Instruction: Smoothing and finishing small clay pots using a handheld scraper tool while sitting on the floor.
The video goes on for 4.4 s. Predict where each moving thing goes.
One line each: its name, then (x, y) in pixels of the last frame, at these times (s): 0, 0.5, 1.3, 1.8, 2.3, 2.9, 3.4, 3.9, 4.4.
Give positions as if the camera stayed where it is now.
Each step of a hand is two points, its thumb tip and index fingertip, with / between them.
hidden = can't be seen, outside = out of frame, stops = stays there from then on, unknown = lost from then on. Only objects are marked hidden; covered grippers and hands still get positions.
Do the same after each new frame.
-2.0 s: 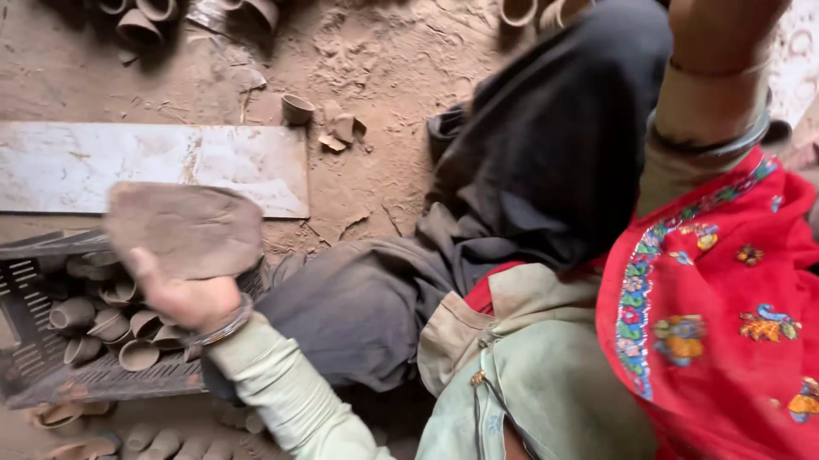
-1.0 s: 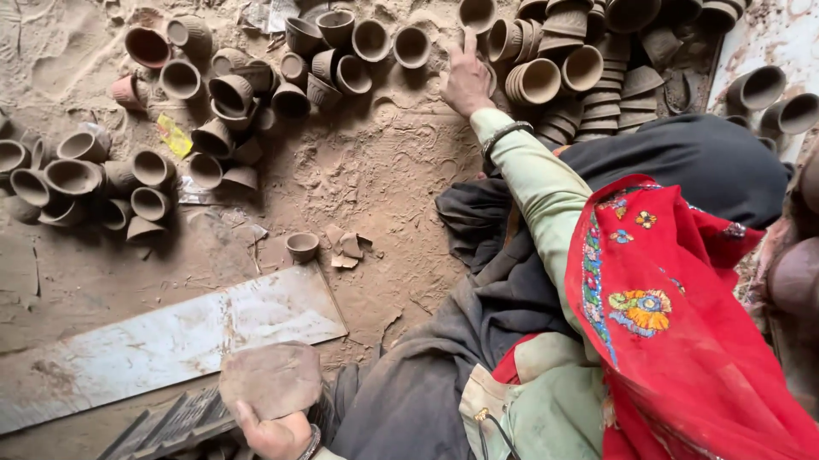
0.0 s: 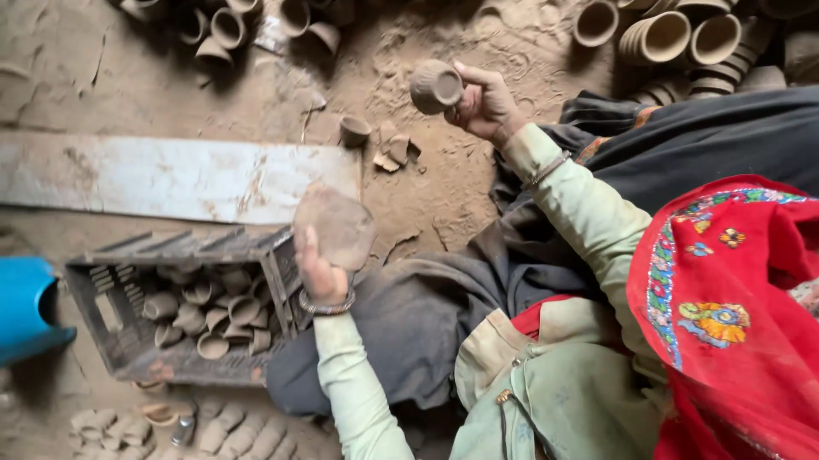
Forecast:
flat dusty sandpaper sheet: (335, 229) (350, 244) (300, 320) (396, 326) (409, 314) (338, 352) (293, 349) (280, 341) (270, 332)
small clay pot: (435, 87) (378, 223) (379, 264) (370, 257) (370, 264) (369, 265) (376, 281) (370, 274) (369, 267)
left hand: (309, 227)/(307, 196) (350, 252)/(340, 217) (285, 355)/(266, 324) (377, 329)/(361, 282) (393, 309)/(377, 263) (328, 362)/(323, 315) (278, 381)/(260, 346) (278, 371)/(257, 330) (295, 349)/(257, 316)
right hand: (456, 62)/(444, 75) (375, 192)/(378, 197) (357, 233)/(360, 283) (354, 229)/(349, 268) (357, 236)/(352, 268) (355, 241)/(354, 276) (353, 266)/(370, 304) (356, 256)/(364, 295) (357, 242)/(362, 281)

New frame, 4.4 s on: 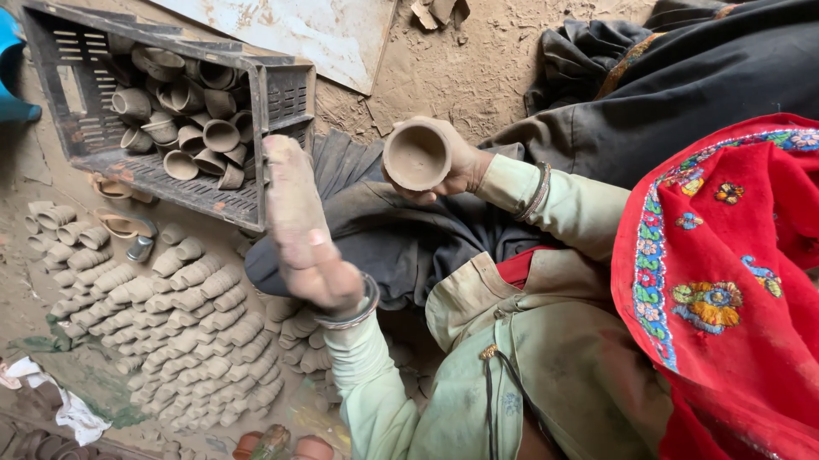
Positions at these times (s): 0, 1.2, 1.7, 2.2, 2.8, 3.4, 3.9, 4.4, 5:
flat dusty sandpaper sheet: (292, 198) (405, 146) (393, 163) (349, 162) (418, 195) (426, 185) (411, 166) (423, 159) (315, 90)
small clay pot: (417, 157) hidden hidden (438, 138) (427, 132) (417, 133) (428, 127) (411, 80) (404, 76)
left hand: (316, 228)/(280, 173) (379, 135)/(384, 109) (397, 158)/(410, 134) (345, 160)/(337, 111) (436, 175)/(434, 145) (438, 162)/(425, 121) (449, 165)/(448, 141) (418, 120)/(418, 97) (403, 126)/(408, 97)
right hand: (405, 119)/(397, 169) (416, 150)/(417, 145) (408, 157)/(410, 150) (440, 92)/(416, 115) (436, 131)/(416, 102) (422, 99)/(394, 103) (424, 86)/(415, 99) (405, 71)/(400, 52) (399, 45)/(400, 60)

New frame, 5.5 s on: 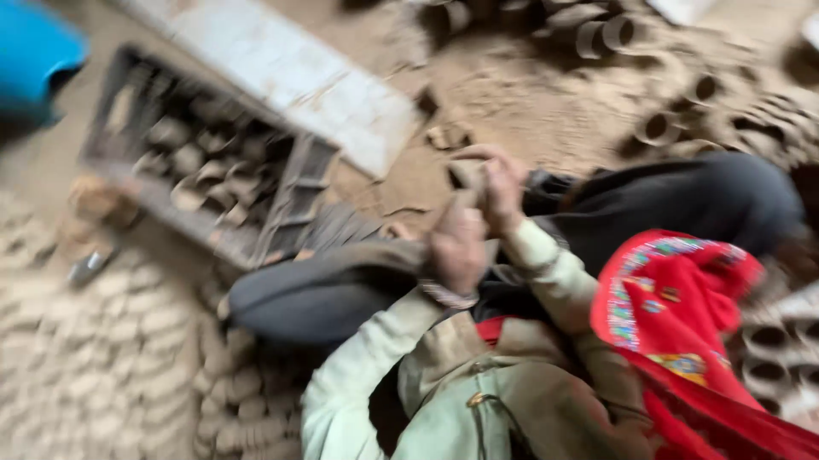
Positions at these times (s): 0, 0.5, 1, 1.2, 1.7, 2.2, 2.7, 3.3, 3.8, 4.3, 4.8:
flat dusty sandpaper sheet: (458, 220) (453, 225) (398, 204) (458, 226) (448, 206) (393, 153) (463, 213) (434, 208) (444, 231) (390, 238) (378, 225)
small clay pot: (467, 175) (461, 196) (456, 193) (468, 189) (448, 168) (460, 184) (471, 176) (468, 197) (450, 184) (476, 195) (449, 206)
left hand: (466, 220)/(464, 197) (476, 226)/(471, 202) (463, 223)/(471, 216) (475, 223)/(475, 205) (460, 197)/(461, 177) (441, 207)/(452, 198) (473, 206)/(468, 180) (476, 220)/(478, 202) (457, 221)/(465, 198) (368, 225)/(367, 193) (454, 235)/(462, 209)
right hand: (473, 169)/(458, 158) (470, 170)/(446, 170) (463, 156)/(447, 174) (470, 167)/(451, 166) (450, 162)/(446, 156) (461, 155)/(446, 171) (482, 158)/(459, 154) (471, 162)/(457, 175) (456, 151)/(448, 159) (475, 158)/(451, 184) (456, 174)/(433, 188)

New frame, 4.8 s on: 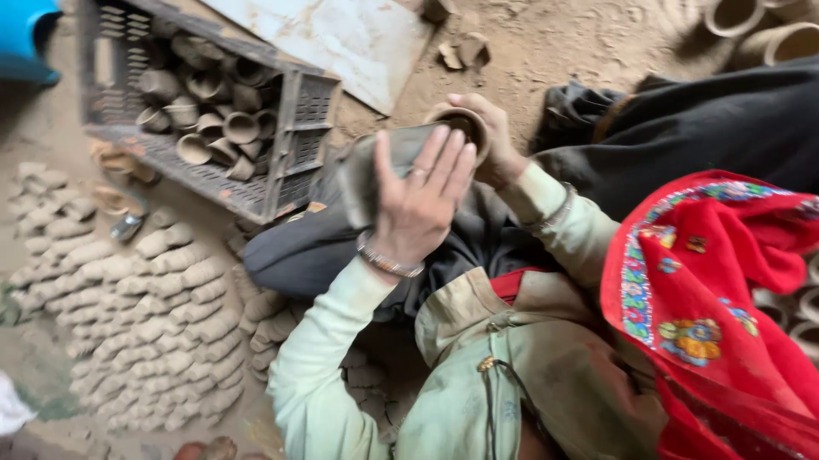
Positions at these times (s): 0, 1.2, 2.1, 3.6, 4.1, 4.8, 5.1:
flat dusty sandpaper sheet: (371, 172) (406, 170) (450, 152) (398, 130) (450, 174) (374, 103) (449, 160)
small clay pot: (458, 134) (462, 142) (460, 112) (462, 138) (465, 116) stops
left hand: (463, 175)/(469, 143) (473, 170)/(475, 143) (471, 149)/(467, 112) (465, 159)/(473, 138) (487, 164)/(484, 148) (443, 152)/(456, 136) (469, 164)/(478, 141)
right hand: (464, 93)/(438, 114) (463, 103)/(450, 121) (457, 97)/(453, 96) (470, 91)/(466, 112) (471, 92)/(456, 98) (458, 84)/(449, 116) (464, 93)/(450, 105)

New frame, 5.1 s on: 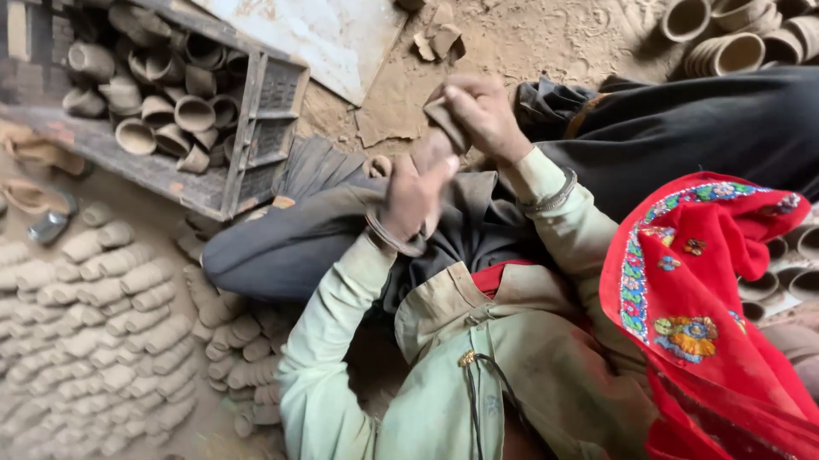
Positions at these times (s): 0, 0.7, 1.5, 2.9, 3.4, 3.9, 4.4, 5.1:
flat dusty sandpaper sheet: (433, 160) (390, 180) (368, 132) (384, 156) (381, 162) (386, 179) (403, 170) (411, 165)
small clay pot: (447, 120) (485, 122) (490, 53) (458, 116) (444, 123) (460, 87) (191, 97) hidden
left hand: (453, 164)/(461, 141) (350, 160)/(363, 127) (346, 126)/(365, 97) (345, 161)/(363, 127) (343, 164)/(358, 129) (345, 168)/(363, 147) (372, 160)/(382, 139) (383, 150)/(397, 143)
right hand: (450, 93)/(434, 104) (484, 75)/(452, 119) (486, 66)/(475, 59) (478, 72)/(438, 94) (464, 90)/(425, 101) (479, 75)/(460, 72) (410, 42)/(373, 24) (535, 20)/(531, 22)

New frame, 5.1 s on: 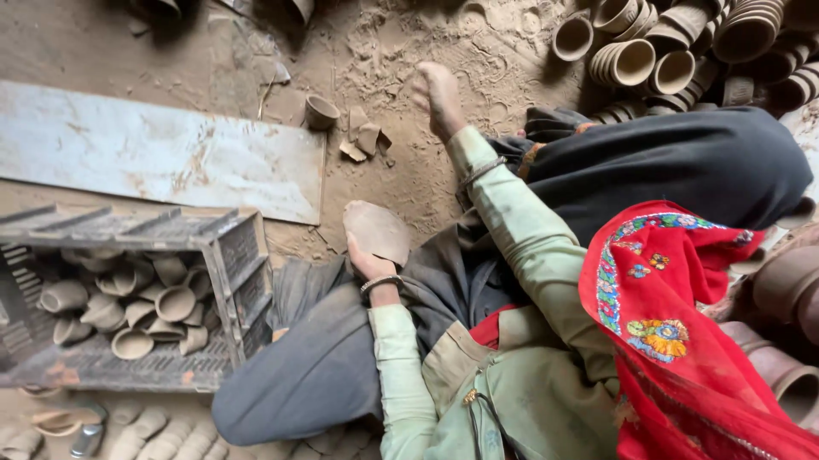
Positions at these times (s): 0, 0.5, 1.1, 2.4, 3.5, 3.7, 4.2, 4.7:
flat dusty sandpaper sheet: (377, 233) (382, 215) (383, 219) (339, 293) (449, 299) (444, 289) (406, 344) (354, 349)
small clay pot: hidden outside (425, 40) (440, 237) (431, 248) (430, 252) (435, 253) (450, 281)
left hand: (346, 234)/(356, 218) (351, 215)/(365, 200) (351, 219)/(362, 202) (321, 330)/(313, 281) (432, 319)/(419, 273) (433, 302)/(424, 256) (395, 371)/(383, 323) (344, 386)/(310, 349)
right hand: (422, 64)/(420, 65) outside (446, 19)/(428, 19) (417, 196)/(413, 257) (418, 208)/(395, 243) (416, 219)/(392, 250) (413, 218)/(399, 256) (428, 256)/(423, 300)

